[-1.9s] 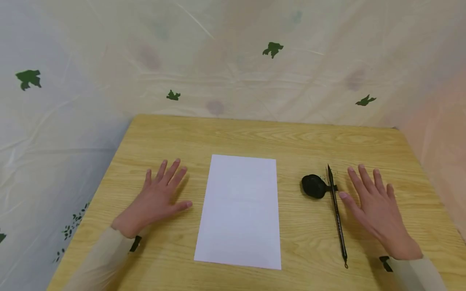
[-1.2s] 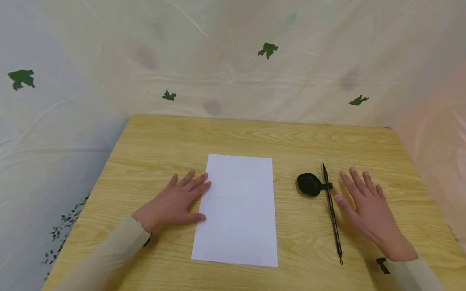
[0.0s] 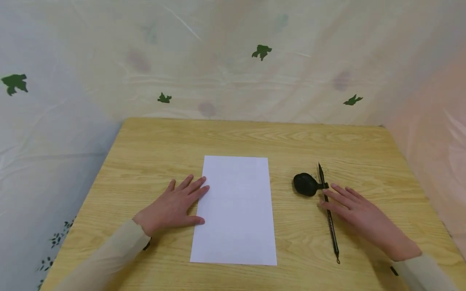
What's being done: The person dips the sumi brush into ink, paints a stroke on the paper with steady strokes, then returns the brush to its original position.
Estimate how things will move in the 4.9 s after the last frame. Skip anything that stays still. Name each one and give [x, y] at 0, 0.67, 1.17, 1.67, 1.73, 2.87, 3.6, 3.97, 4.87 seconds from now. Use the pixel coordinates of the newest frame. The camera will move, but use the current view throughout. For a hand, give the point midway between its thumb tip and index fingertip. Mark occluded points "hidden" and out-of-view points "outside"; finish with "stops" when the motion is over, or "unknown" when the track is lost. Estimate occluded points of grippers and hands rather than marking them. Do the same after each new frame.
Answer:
dark sumi brush with hanging loop: [329, 212] [326, 212] [325, 208] [344, 197] [347, 195] [347, 168] [344, 171] stops

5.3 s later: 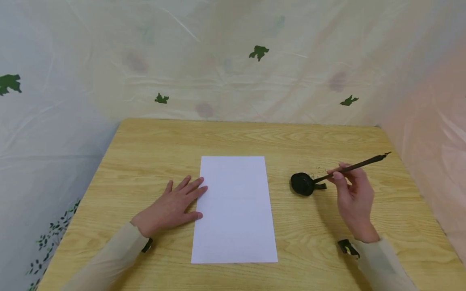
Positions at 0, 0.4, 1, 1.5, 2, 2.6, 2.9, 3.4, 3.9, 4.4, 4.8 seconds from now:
dark sumi brush with hanging loop: [345, 170] [336, 168] [289, 169] [254, 176] [234, 178] [221, 178] [219, 177] stops
right hand: [337, 169] [321, 169] [278, 173] [245, 179] [227, 182] [216, 181] stops

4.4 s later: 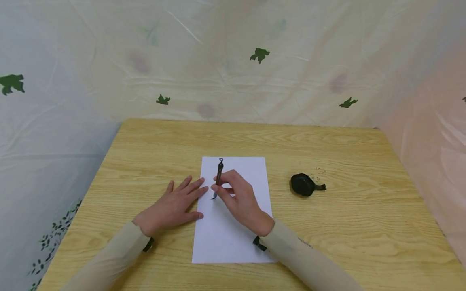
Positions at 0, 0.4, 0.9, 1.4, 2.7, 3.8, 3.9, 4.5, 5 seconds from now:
dark sumi brush with hanging loop: [218, 180] [218, 180] [221, 180] [223, 180] [229, 180] [234, 180] [235, 180] stops
right hand: [215, 185] [215, 185] [217, 185] [219, 185] [225, 185] [231, 184] [231, 184] [233, 184] [235, 184]

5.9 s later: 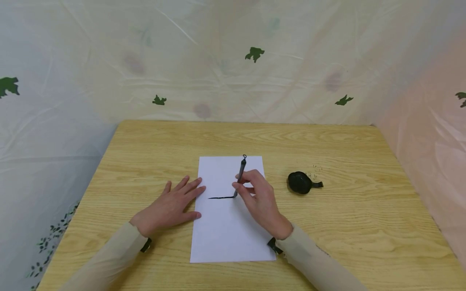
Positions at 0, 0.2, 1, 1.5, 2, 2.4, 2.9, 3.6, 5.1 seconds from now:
dark sumi brush with hanging loop: [240, 179] [240, 179] [244, 178] [246, 177] [248, 177] [250, 177] [253, 177] [256, 177] [265, 177]
right hand: [236, 183] [236, 183] [239, 183] [242, 183] [244, 182] [245, 182] [248, 182] [252, 182] [260, 182]

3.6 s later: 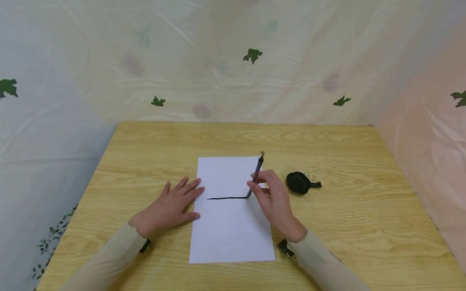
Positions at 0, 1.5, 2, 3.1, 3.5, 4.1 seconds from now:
dark sumi brush with hanging loop: [255, 177] [264, 177] [266, 177] [280, 175] [300, 177] [346, 179]
right hand: [250, 182] [259, 182] [261, 182] [274, 179] [292, 178] [336, 177]

